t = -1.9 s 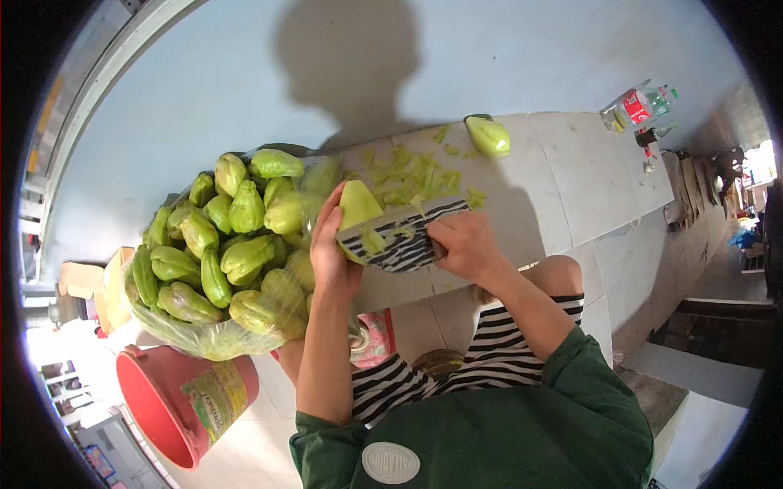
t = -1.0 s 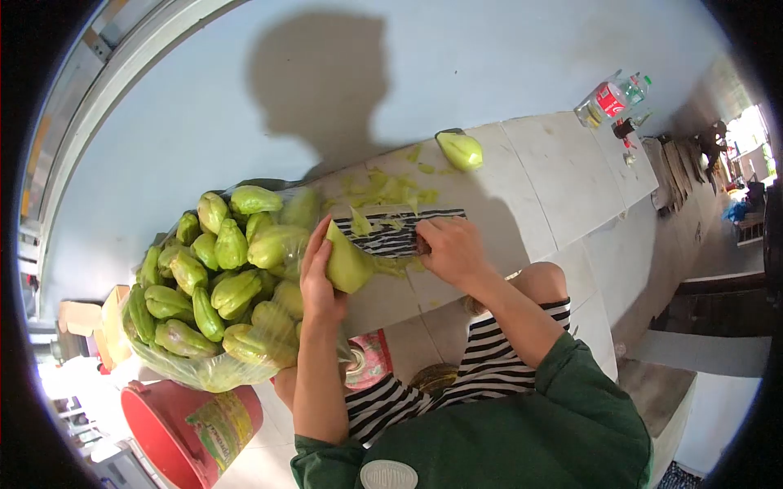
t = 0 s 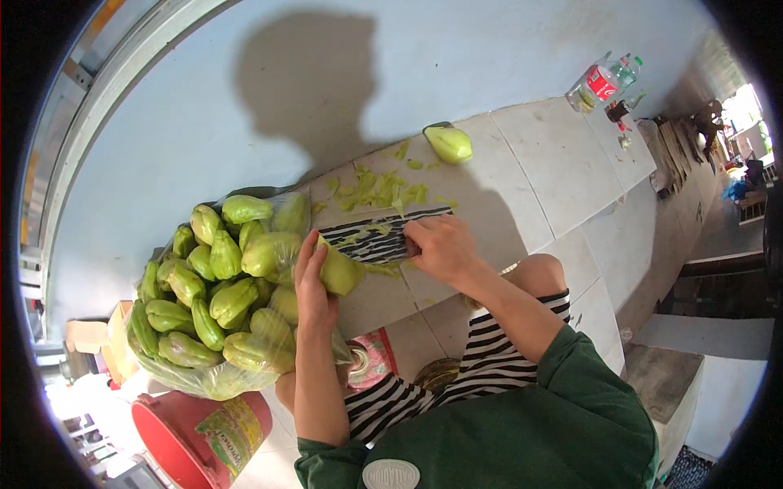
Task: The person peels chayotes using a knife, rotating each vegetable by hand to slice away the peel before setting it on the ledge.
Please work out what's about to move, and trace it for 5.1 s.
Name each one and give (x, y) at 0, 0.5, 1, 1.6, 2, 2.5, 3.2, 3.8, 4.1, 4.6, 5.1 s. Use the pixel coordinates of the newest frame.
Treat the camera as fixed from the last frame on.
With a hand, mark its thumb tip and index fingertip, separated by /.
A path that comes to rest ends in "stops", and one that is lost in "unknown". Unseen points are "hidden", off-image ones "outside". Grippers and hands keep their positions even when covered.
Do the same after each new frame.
steel cleaver knife: (374, 237) (374, 233) (371, 250) (362, 274) (364, 262) (368, 255) (376, 225) (373, 239) (377, 227) (377, 241) (374, 262)
pale green chayote: (339, 268) (340, 264) (320, 258) (322, 253) (313, 257) (312, 261) (325, 264) (324, 269) (324, 266) (330, 260) (349, 241)
left hand: (320, 248)/(319, 230) (325, 251)/(322, 230) (300, 248)/(320, 231) (301, 250)/(327, 235) (295, 253)/(310, 231) (293, 257)/(304, 228) (305, 261)/(320, 227) (306, 263)/(320, 224) (307, 264)/(322, 223) (338, 261)/(330, 237) (361, 266)/(340, 235)
right hand: (415, 246)/(414, 239) (412, 251)/(412, 240) (408, 260)/(410, 247) (397, 281)/(399, 272) (402, 273)/(406, 261) (406, 267)/(408, 255) (413, 247)/(414, 236) (408, 253)/(411, 242) (407, 247)/(413, 236) (410, 253)/(412, 240) (408, 271)/(413, 255)

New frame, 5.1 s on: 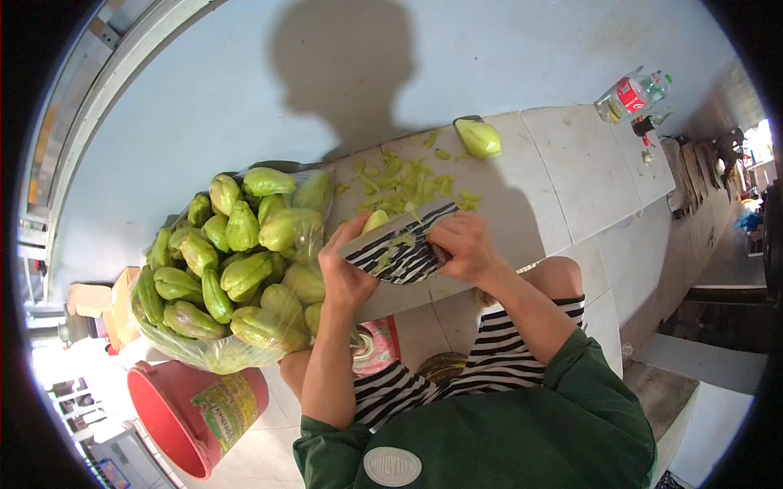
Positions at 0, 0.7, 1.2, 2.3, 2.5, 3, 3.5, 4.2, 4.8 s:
steel cleaver knife: (399, 246) (397, 249) (404, 239) (402, 246) (404, 215) (415, 201) (400, 217) (489, 144) (525, 137)
pale green chayote: (376, 222) (374, 225) (366, 246) (366, 232) (360, 243) (344, 238) (329, 235) (440, 221) (456, 136)
left hand: (386, 249)/(368, 216) (384, 249)/(367, 215) (383, 255)/(369, 228) (379, 250)/(362, 216) (375, 251)/(358, 217) (362, 242)/(342, 216) (297, 219)/(323, 206) (425, 200)/(427, 202) (466, 155)/(447, 135)
right hand: (432, 258)/(440, 243) (434, 258)/(437, 246) (435, 259)/(440, 242) (438, 260)/(440, 245) (433, 244)/(440, 233) (437, 238)/(442, 230) (423, 248)/(440, 249) (489, 190)/(504, 197) (519, 177)/(533, 189)

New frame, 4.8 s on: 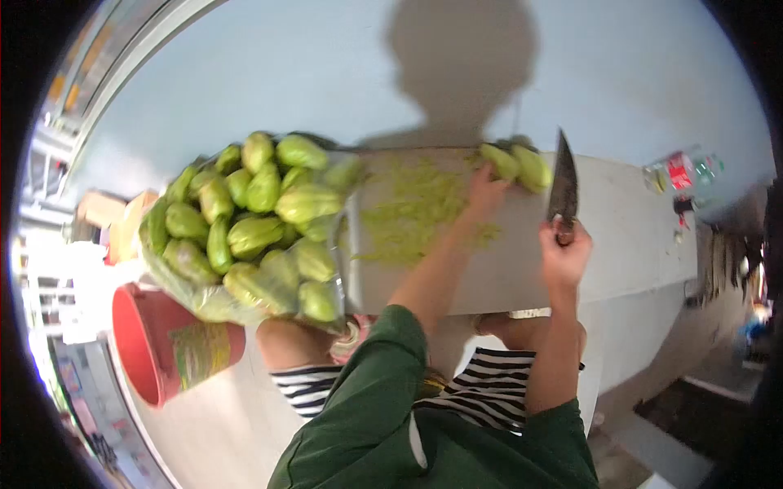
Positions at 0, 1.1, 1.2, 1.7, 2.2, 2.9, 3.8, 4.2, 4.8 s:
steel cleaver knife: (564, 183) (433, 215) (431, 213) (444, 219) (426, 238) (404, 246) (433, 224) (412, 249) (400, 257)
green ridged chayote: (219, 244) hidden hidden (193, 235) (367, 220) (380, 210) (356, 200) (376, 206) (386, 211)
left hand: (503, 183)/(490, 157) (221, 236)/(210, 215) (220, 240)/(209, 218) (190, 227)/(180, 210) (380, 238)/(369, 205) (392, 238)/(375, 203) (382, 223)/(366, 190) (395, 233)/(363, 188) (395, 232)/(372, 195)
right hand: (546, 222)/(556, 238) (451, 246)/(464, 248) (454, 247)/(466, 247) (467, 254)/(477, 253) (449, 265)/(459, 259) (431, 264)/(436, 258) (453, 253)/(464, 247) (442, 265)/(448, 258) (436, 268)/(441, 264)

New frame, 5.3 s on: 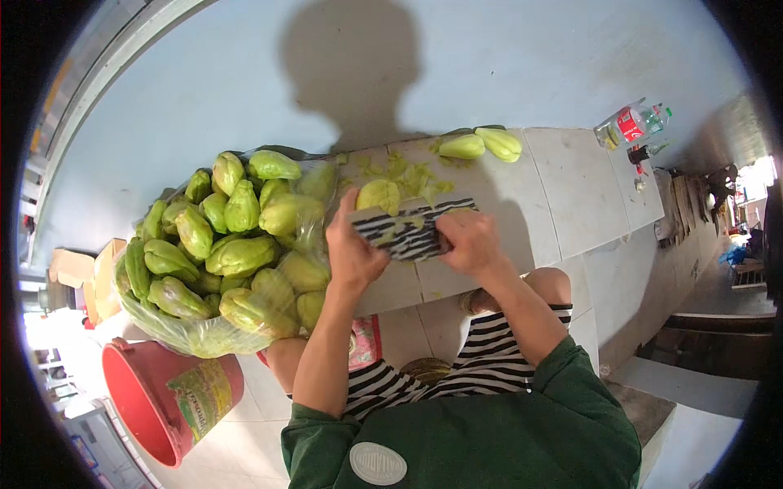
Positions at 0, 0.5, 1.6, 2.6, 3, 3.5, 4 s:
steel cleaver knife: (409, 229) (427, 190) (408, 256) (414, 262) (412, 262) (416, 241) (425, 190)
green ridged chayote: (378, 199) (373, 213) (373, 220) (376, 227) (376, 226) (368, 233) (355, 217)
left hand: (390, 227)/(362, 190) (393, 231)/(363, 192) (367, 230)/(383, 209) (366, 240)/(386, 210) (367, 236)/(387, 209) (352, 240)/(383, 220) (305, 204)/(344, 183)
right hand: (438, 239)/(446, 231) (447, 219)/(460, 216) (438, 257)/(447, 250) (443, 263)/(450, 255) (440, 265)/(447, 256) (441, 247)/(452, 239) (450, 221)/(456, 220)

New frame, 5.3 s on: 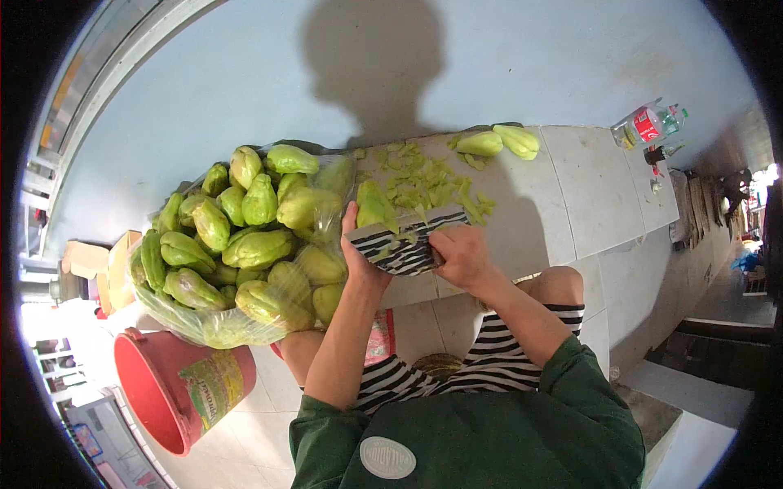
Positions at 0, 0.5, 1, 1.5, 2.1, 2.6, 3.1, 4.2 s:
steel cleaver knife: (404, 242) (402, 240) (411, 214) (421, 204) (408, 242) (412, 231) (411, 236) (411, 222)
green ridged chayote: (373, 208) (376, 208) (382, 231) (370, 217) (372, 213) (367, 214) stops
right hand: (434, 256)/(439, 247) (433, 258)/(442, 244) (440, 237)/(447, 226) (439, 232)/(446, 223) (434, 259)/(441, 250) (436, 250)/(444, 241) (438, 241)/(446, 238) (438, 244)/(447, 236)

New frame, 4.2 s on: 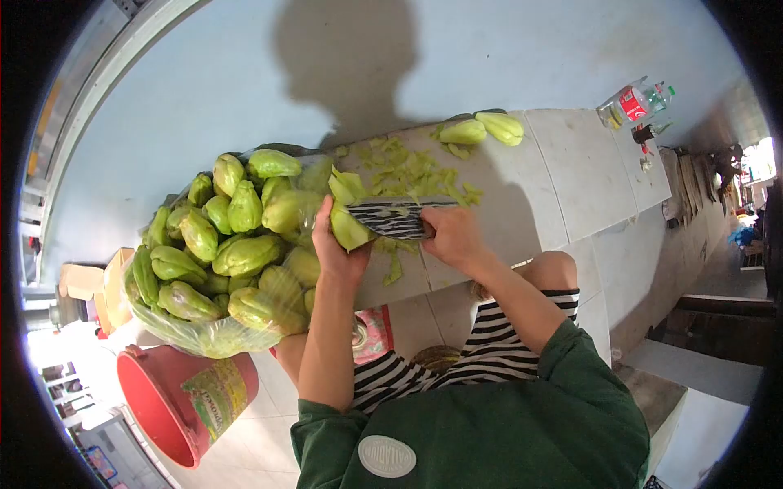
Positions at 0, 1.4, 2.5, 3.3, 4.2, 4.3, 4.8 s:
steel cleaver knife: (395, 218) (386, 245) (379, 244) (391, 223) stops
left hand: (325, 198)/(349, 186) (309, 204)/(347, 192) (307, 209)/(341, 194) (322, 210)/(338, 192) (322, 210)/(336, 187) (320, 210)/(333, 187) (331, 215)/(345, 189)
right hand: (424, 237)/(433, 229) (419, 248)/(423, 238) (414, 250)/(418, 244) (419, 242)/(425, 232) (422, 241)/(427, 231) (422, 236)/(428, 226) (422, 231)/(427, 222)

